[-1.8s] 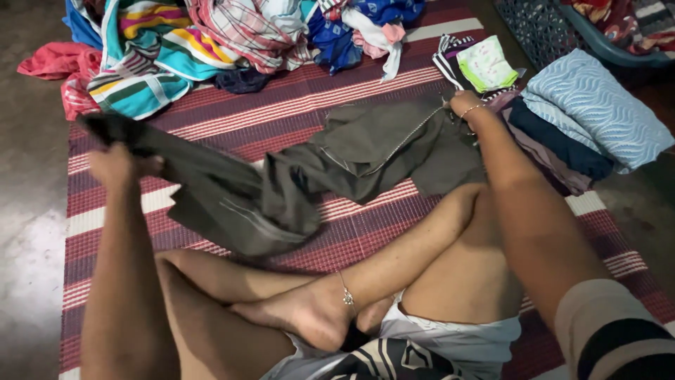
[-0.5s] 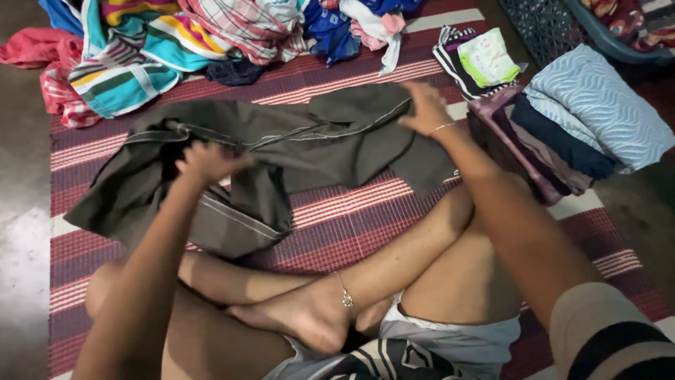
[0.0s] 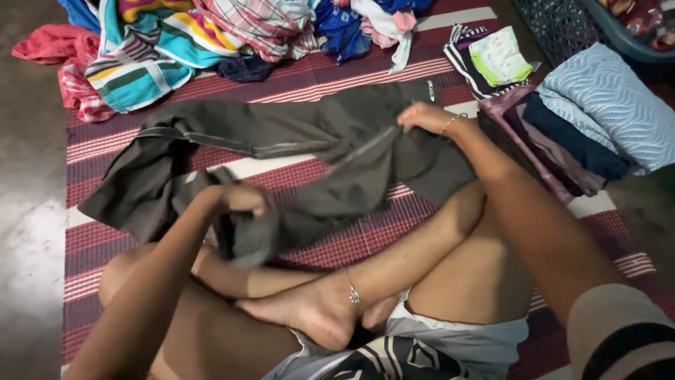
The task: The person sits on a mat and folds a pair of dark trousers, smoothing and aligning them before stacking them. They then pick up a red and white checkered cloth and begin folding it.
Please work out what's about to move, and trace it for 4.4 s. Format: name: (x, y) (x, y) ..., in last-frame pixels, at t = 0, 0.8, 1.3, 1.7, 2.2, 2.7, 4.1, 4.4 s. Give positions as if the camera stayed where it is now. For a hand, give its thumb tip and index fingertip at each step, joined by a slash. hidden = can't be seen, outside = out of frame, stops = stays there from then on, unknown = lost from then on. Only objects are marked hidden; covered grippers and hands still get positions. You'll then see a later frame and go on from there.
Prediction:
dark olive-gray trousers: (295, 137) (294, 167) (280, 177) (274, 179) (279, 179) (285, 179) (259, 169) (263, 163)
left hand: (259, 214)/(264, 215) (257, 205)/(262, 186) (140, 190)/(128, 179) (117, 182)/(113, 180) (93, 246)/(85, 237) (70, 225)/(77, 236) (234, 231)/(237, 220) (199, 178)/(188, 184)
right hand: (406, 126)/(404, 129) (410, 197)/(414, 199) (349, 191)/(347, 170) (357, 186)/(351, 172) (365, 180)/(366, 174) (320, 167)/(322, 148) (384, 156)/(380, 163) (404, 160)/(394, 151)

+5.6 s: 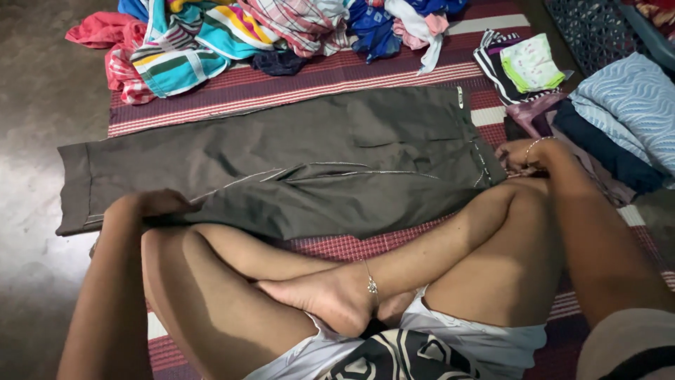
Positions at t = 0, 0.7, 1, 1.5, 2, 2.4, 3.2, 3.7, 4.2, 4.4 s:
left hand: (184, 207)/(188, 203) (155, 182)/(160, 185) (129, 161)/(122, 172) (168, 210)/(171, 203) (154, 185)/(166, 190) (205, 219)/(215, 212) (198, 211)/(215, 197) (199, 177)/(195, 178) (145, 173)/(121, 169) (112, 168)/(97, 159)
right hand: (509, 171)/(493, 164) (488, 138)/(482, 137) (483, 131)/(482, 130) (457, 171)/(445, 156) (466, 155)/(458, 132) (473, 159)/(462, 144) (518, 124)/(527, 117) (493, 119)/(507, 106) (503, 127)/(506, 131) (513, 116)/(516, 116)

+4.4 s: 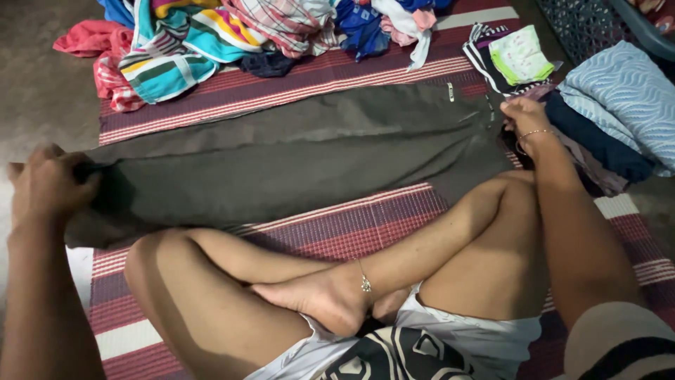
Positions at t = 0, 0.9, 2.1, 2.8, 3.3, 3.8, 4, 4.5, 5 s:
dark olive-gray trousers: (290, 164) (288, 168) (285, 161) (284, 165) (268, 161) (265, 149) (267, 148) (259, 139) (264, 137)
left hand: (101, 179)/(86, 170) (68, 185)/(61, 177) (37, 223)/(32, 219) (41, 214)/(32, 212) (10, 198)/(3, 196) (19, 183)/(10, 182) (27, 188)/(20, 189) (91, 179)/(61, 172) (135, 201)/(119, 183)
right hand: (500, 108)/(504, 108) (492, 126)/(494, 115) (513, 110)/(508, 104) (521, 109)/(517, 113) (518, 98)/(515, 94) (501, 77)/(503, 79) (492, 76)/(497, 75) (470, 83)/(485, 70) (448, 109)/(457, 84)

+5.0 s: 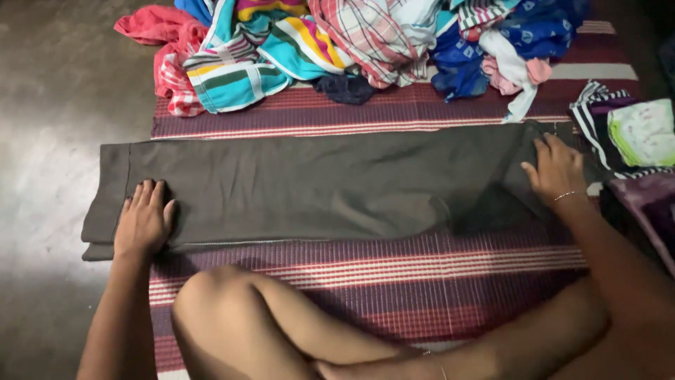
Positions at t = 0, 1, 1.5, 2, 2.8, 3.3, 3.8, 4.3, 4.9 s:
dark olive-gray trousers: (337, 187) (352, 208) (352, 208) (352, 208) (352, 208) (352, 208) (352, 208) (347, 199) (341, 194)
left hand: (173, 204)/(159, 181) (154, 235)/(160, 209) (141, 244)/(144, 218) (139, 241)/(135, 215) (237, 179)/(194, 168) (212, 182)/(162, 197) (173, 218)/(127, 243) (162, 231)/(110, 259) (165, 218)/(112, 242)
right hand: (524, 164)/(540, 140) (525, 203)/(509, 180) (534, 212)/(518, 188) (533, 216)/(515, 188) (465, 197)/(489, 162) (461, 197)/(487, 161) (475, 185)/(501, 160) (533, 170)/(534, 177) (523, 181)/(525, 183)

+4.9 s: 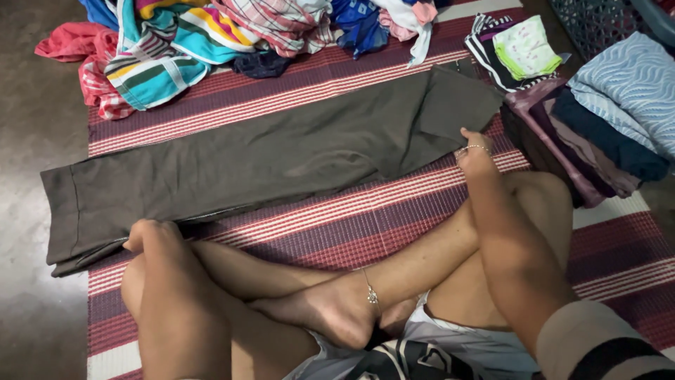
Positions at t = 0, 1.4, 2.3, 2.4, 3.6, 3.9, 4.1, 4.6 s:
dark olive-gray trousers: (274, 158) (293, 159) (264, 171) (262, 170) (259, 170) (303, 152) (335, 138) (335, 138)
left hand: (134, 228)/(86, 259) (245, 181)/(234, 146) (255, 149)/(280, 169) (251, 149)/(287, 165) (284, 167)/(277, 158) (330, 150)/(326, 144) (363, 145)/(359, 148) (274, 126)/(277, 126)
right hand: (461, 128)/(465, 130) (454, 98)/(472, 101) (341, 172)/(316, 147) (335, 173)/(312, 145) (372, 141)/(374, 130) (415, 118)/(423, 103) (445, 107)/(459, 86) (438, 88)/(437, 99)

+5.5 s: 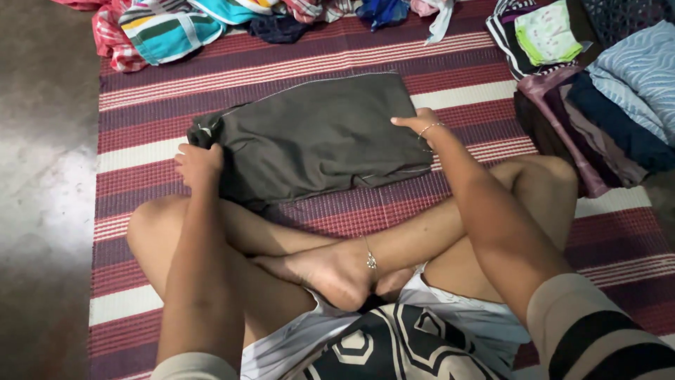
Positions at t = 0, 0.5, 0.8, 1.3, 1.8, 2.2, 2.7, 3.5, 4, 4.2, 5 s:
dark olive-gray trousers: (314, 137) (379, 135) (385, 134) (359, 132) (327, 133) (311, 140) (312, 135) (312, 139) (311, 142) (314, 139) (347, 130)
left hand: (215, 150)/(180, 146) (287, 138)/(256, 135) (360, 129)/(356, 92) (370, 153)/(371, 123) (299, 101)/(304, 100) (262, 115)/(248, 109) (297, 121)/(280, 97) (278, 129)/(253, 136) (277, 137)/(267, 144) (277, 128)/(279, 128) (368, 123)/(360, 131)
right hand: (393, 120)/(400, 121) (462, 114)/(465, 112) (470, 99)/(471, 100) (418, 84)/(411, 70) (295, 146)/(294, 116) (305, 143)/(303, 106) (303, 148)/(306, 112) (310, 148)/(310, 115) (317, 151)/(316, 118) (317, 147)/(321, 114) (394, 104)/(373, 118)

